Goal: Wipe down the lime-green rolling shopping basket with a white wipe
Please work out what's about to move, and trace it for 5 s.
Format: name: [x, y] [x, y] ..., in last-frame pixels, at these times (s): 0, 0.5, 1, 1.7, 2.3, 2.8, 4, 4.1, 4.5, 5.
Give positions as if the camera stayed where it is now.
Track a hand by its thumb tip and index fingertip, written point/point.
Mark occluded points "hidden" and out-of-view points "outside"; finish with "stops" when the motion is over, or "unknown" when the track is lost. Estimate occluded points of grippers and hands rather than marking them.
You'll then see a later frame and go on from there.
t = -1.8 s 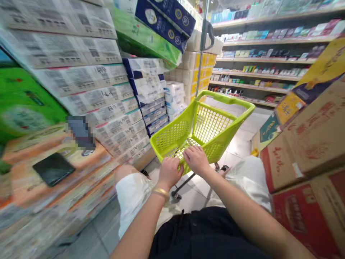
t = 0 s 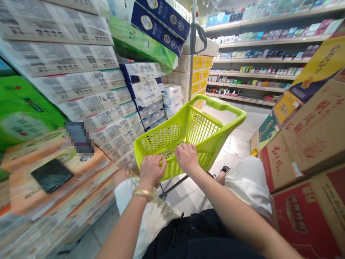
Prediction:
left hand: [166, 160]/[165, 159] [171, 157]/[169, 164] [172, 158]/[170, 164] [172, 158]/[170, 164] [172, 158]/[170, 164] [172, 158]/[170, 164] [171, 156]/[170, 162] [171, 155]/[169, 162] [167, 154]/[166, 160] [166, 154]/[165, 160]
right hand: [176, 150]/[178, 153] [187, 145]/[190, 148] [175, 151]/[177, 154] [191, 141]/[193, 147] [203, 136]/[205, 140] [177, 150]/[180, 154] [196, 138]/[199, 143] [191, 140]/[193, 145] [180, 146]/[182, 150] [172, 148]/[174, 151]

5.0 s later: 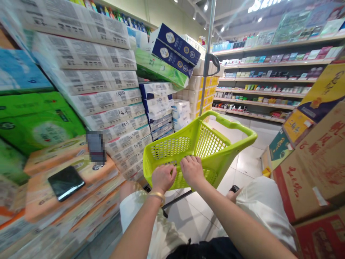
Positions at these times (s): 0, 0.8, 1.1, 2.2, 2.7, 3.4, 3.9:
right hand: [181, 161]/[183, 165] [181, 164]/[183, 167] [205, 154]/[206, 158] [181, 166]/[183, 170] [206, 153]/[208, 158] [207, 153]/[208, 158] [200, 158]/[201, 162]

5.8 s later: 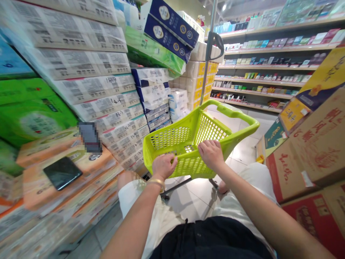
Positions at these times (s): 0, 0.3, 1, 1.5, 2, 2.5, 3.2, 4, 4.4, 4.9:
lime-green rolling shopping basket: [196, 142] [197, 142] [197, 141] [197, 142] [197, 142] [199, 142] [201, 142] [203, 144] stops
left hand: [176, 157]/[173, 163] [178, 156]/[175, 162] [176, 155]/[173, 159] [171, 153]/[170, 144] [170, 151]/[171, 144] [171, 150]/[173, 145] [193, 150]/[196, 145] [203, 160]/[205, 147] [204, 161]/[206, 150] [200, 162]/[201, 149]
right hand: [199, 146]/[201, 150] [205, 142]/[206, 146] [217, 135]/[218, 138] [209, 138]/[210, 142] [205, 141]/[205, 145] [205, 143]/[206, 147] [199, 146]/[199, 149] [205, 149]/[205, 151] [241, 144]/[238, 143] [238, 149]/[236, 149]

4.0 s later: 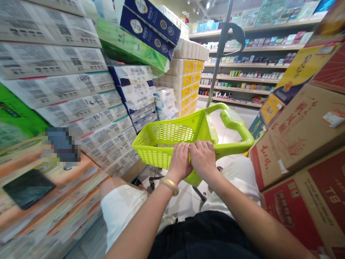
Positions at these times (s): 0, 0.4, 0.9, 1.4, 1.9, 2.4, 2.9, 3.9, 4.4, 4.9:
white wipe: hidden hidden hidden hidden [194, 158] [216, 155] hidden hidden hidden hidden
left hand: [189, 159]/[191, 145] [190, 160]/[193, 148] [187, 160]/[187, 148] [178, 155]/[179, 147] [193, 157]/[200, 151] [195, 157]/[199, 156] [195, 157]/[198, 156] [190, 160]/[193, 159] [188, 161]/[192, 160] [190, 162]/[192, 163]
right hand: [191, 147]/[192, 150] [223, 140]/[221, 140] [220, 145]/[219, 145] [206, 150]/[206, 149] [192, 159]/[190, 155] [214, 155]/[206, 154] [214, 151]/[207, 153] [210, 151]/[205, 156] [204, 158]/[200, 163] [200, 163]/[195, 161]

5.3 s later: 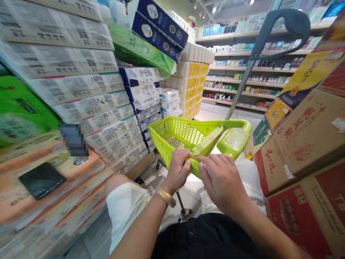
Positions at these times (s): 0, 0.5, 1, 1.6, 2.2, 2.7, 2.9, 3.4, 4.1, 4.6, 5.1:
lime-green rolling shopping basket: [196, 142] [197, 139] [196, 136] [195, 134] [195, 134] [194, 135] [194, 134] [193, 135] stops
white wipe: [204, 167] hidden hidden hidden hidden [213, 129] [212, 129] [210, 130] hidden hidden hidden
left hand: [190, 160]/[193, 163] [177, 148]/[179, 156] [188, 147]/[191, 139] [187, 148]/[185, 160] [181, 145]/[181, 158] [179, 145]/[177, 158] [179, 146]/[177, 158] [179, 146]/[177, 159] [177, 146]/[176, 159] [174, 146]/[172, 159] [173, 145]/[169, 158]
right hand: [200, 166]/[195, 162] [196, 154]/[192, 157] [193, 147]/[188, 150] [193, 140]/[194, 146] [187, 139]/[184, 141] [210, 132]/[205, 133] [189, 141]/[185, 143] [204, 137]/[197, 137] [195, 137]/[190, 138] [185, 140]/[180, 138] [185, 138]/[181, 136]

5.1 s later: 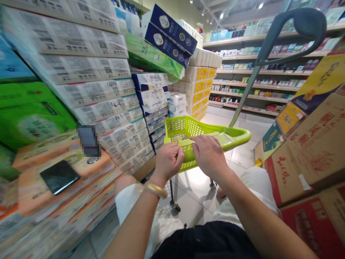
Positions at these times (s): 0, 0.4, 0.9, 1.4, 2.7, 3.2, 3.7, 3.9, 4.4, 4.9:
white wipe: hidden [215, 136] [213, 138] [204, 143] [204, 146] [200, 151] [230, 145] [209, 149] [218, 147] [219, 144]
right hand: [194, 142]/[190, 139] [213, 135]/[209, 134] [209, 136]/[205, 135] [199, 140]/[195, 139] [197, 143]/[193, 141] [196, 147]/[192, 142] [225, 140]/[220, 136] [203, 145]/[199, 141] [213, 142]/[209, 139] [213, 140]/[208, 138]

